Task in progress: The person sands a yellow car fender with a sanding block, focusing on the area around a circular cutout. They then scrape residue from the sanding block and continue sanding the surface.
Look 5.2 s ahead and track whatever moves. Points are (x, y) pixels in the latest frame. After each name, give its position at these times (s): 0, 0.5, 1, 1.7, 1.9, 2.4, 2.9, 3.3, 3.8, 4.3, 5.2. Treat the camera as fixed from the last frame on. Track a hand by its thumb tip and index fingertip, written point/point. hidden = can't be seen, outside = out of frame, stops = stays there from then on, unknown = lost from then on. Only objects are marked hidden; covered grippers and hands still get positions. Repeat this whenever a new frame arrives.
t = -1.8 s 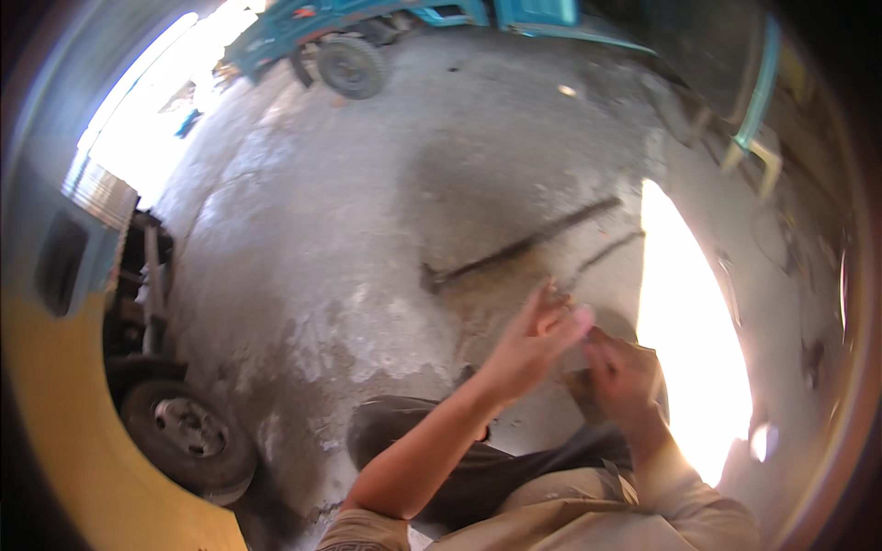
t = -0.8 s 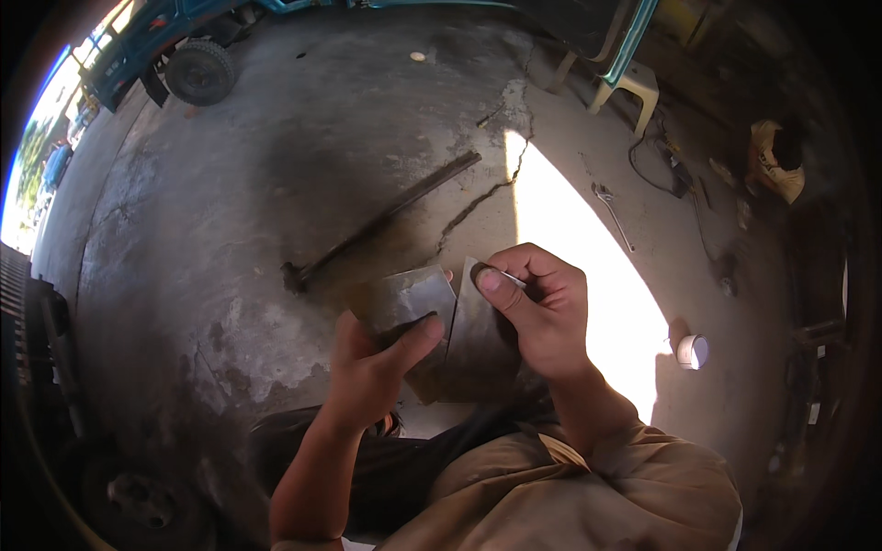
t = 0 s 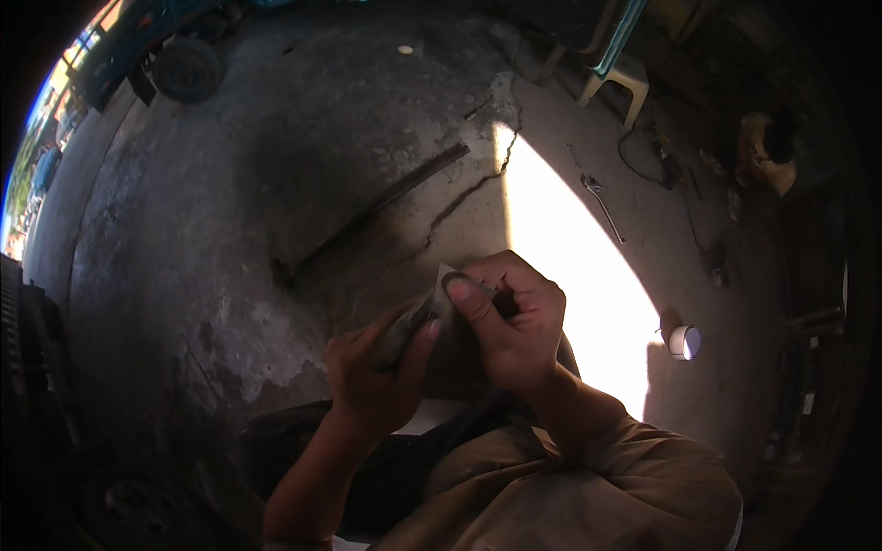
putty spreader with yellowish residue: (402, 335) (386, 335) (395, 330) (395, 335) (397, 336) (403, 335) (409, 342) (410, 334) (416, 331) (413, 328) (422, 348)
dark metal scraper blade: (458, 331) (455, 334) (457, 335) (451, 339) (447, 341) (444, 344) (457, 343) (464, 333) (456, 341) (455, 342) (470, 345)
left hand: (433, 326)/(424, 304) (431, 329)/(421, 303) (429, 332)/(419, 299) (431, 330)/(428, 292) (437, 331)/(429, 287) (444, 344)/(430, 282) (451, 351)/(442, 285) (436, 338)/(406, 308) (440, 341)/(415, 309) (440, 362)/(414, 301) (445, 355)/(419, 330)
right hand: (454, 287)/(459, 284) (455, 291)/(457, 286) (455, 300)/(464, 292) (448, 305)/(455, 296) (441, 309)/(447, 300) (432, 318)/(435, 311) (438, 335)/(447, 325) (458, 300)/(467, 296) (441, 316)/(450, 313) (436, 332)/(445, 326) (463, 314)/(472, 311)

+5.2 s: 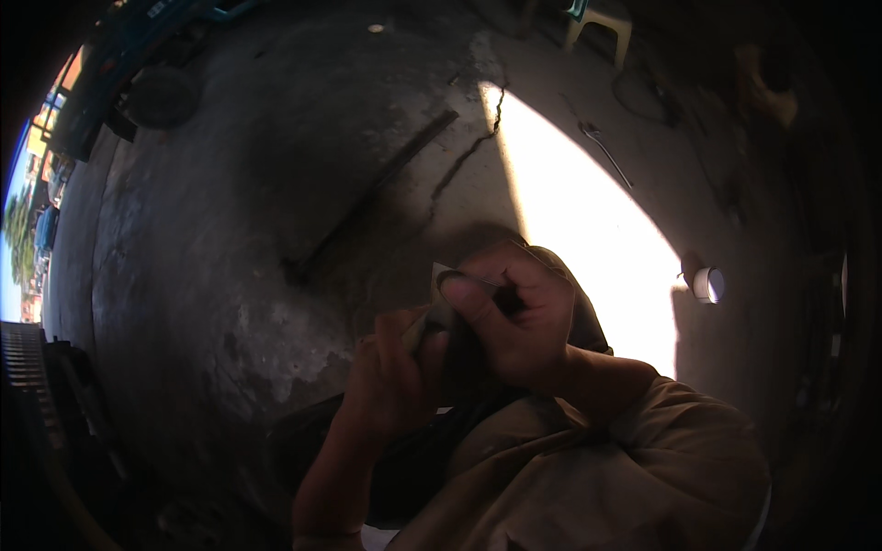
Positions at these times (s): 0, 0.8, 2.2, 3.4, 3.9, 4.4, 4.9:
putty spreader with yellowish residue: (418, 332) (420, 321) (393, 319) (423, 238) (397, 266) (392, 283) (378, 293)
dark metal scraper blade: (462, 324) (457, 323) (455, 353) (483, 246) (487, 251) (469, 271) (436, 279)
left hand: (442, 336)/(413, 313) (450, 344)/(414, 322) (418, 317)/(412, 309) (396, 281)/(431, 297) (359, 290)/(379, 241) (360, 348)/(377, 236) (369, 321)/(384, 239)
right hand: (448, 292)/(460, 287) (434, 316)/(442, 311) (435, 303)/(427, 298) (522, 184)/(505, 186) (505, 181)/(486, 181) (453, 246)/(441, 228) (412, 280)/(408, 256)

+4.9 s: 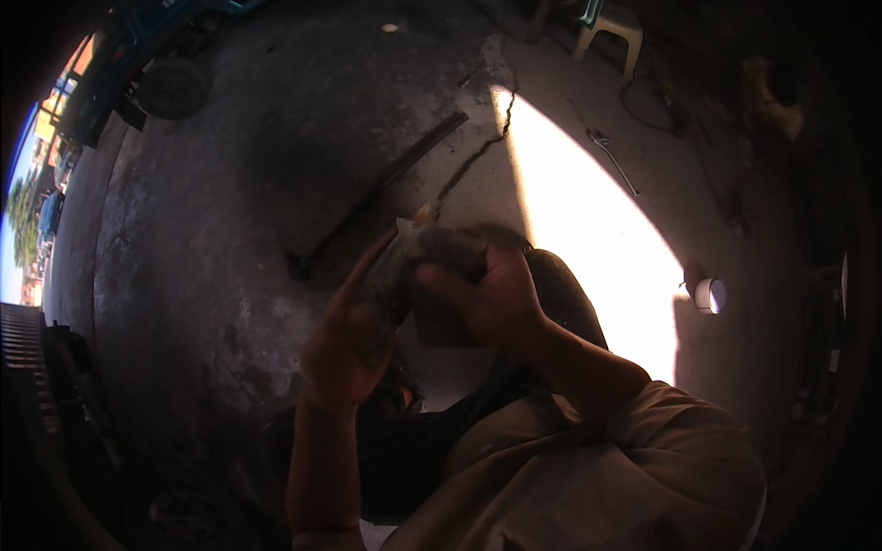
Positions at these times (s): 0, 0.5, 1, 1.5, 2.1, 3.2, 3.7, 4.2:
putty spreader with yellowish residue: (387, 287) (380, 290) (388, 262) (369, 286) (376, 270) (379, 264) (384, 266) (375, 297)
dark metal scraper blade: (444, 275) (442, 270) (411, 292) (410, 277) (379, 328) (357, 331) (369, 337) (440, 263)
left hand: (378, 313)/(395, 234) (357, 298)/(390, 232) (351, 271)/(405, 226) (330, 283)/(398, 225) (313, 294)/(376, 228) (290, 291)/(384, 227) (283, 289)/(389, 222) (287, 263)/(382, 248)
right hand: (420, 276)/(417, 252) (421, 270)/(417, 243) (398, 301)/(392, 270) (391, 281)/(388, 264) (370, 328)/(364, 314) (364, 321)/(356, 309) (362, 333)/(353, 317) (426, 238)/(421, 225)

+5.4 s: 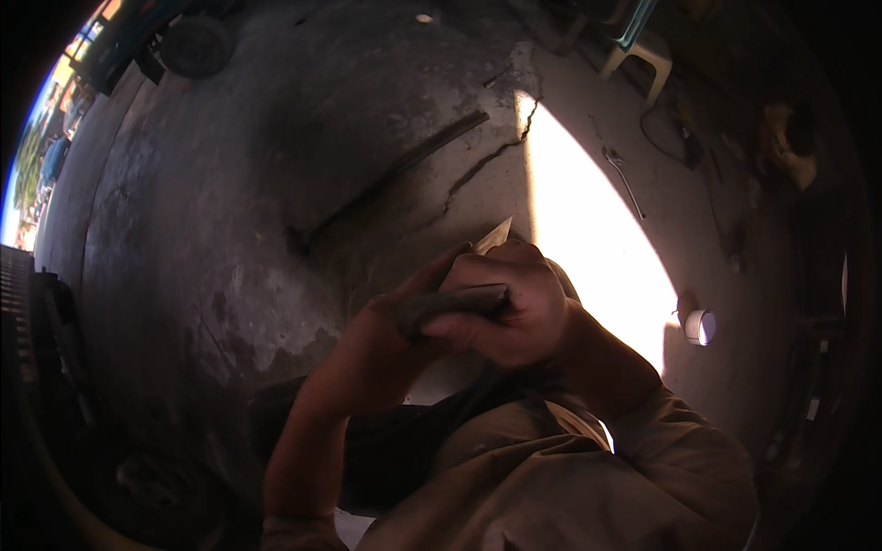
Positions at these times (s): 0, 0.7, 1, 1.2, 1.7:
putty spreader with yellowish residue: (485, 245) (429, 276) (494, 233) (501, 231) (428, 271)
dark metal scraper blade: (452, 303) (485, 267) (471, 270) (456, 275) (489, 265)
left hand: (471, 332)/(461, 279) (437, 288)/(411, 268) (451, 310)/(417, 272) (447, 319)/(415, 267) (439, 287)/(408, 264)
right hand: (435, 324)/(435, 302) (469, 249)/(470, 231) (448, 286)/(451, 270) (441, 292)/(443, 282) (471, 251)/(469, 233)

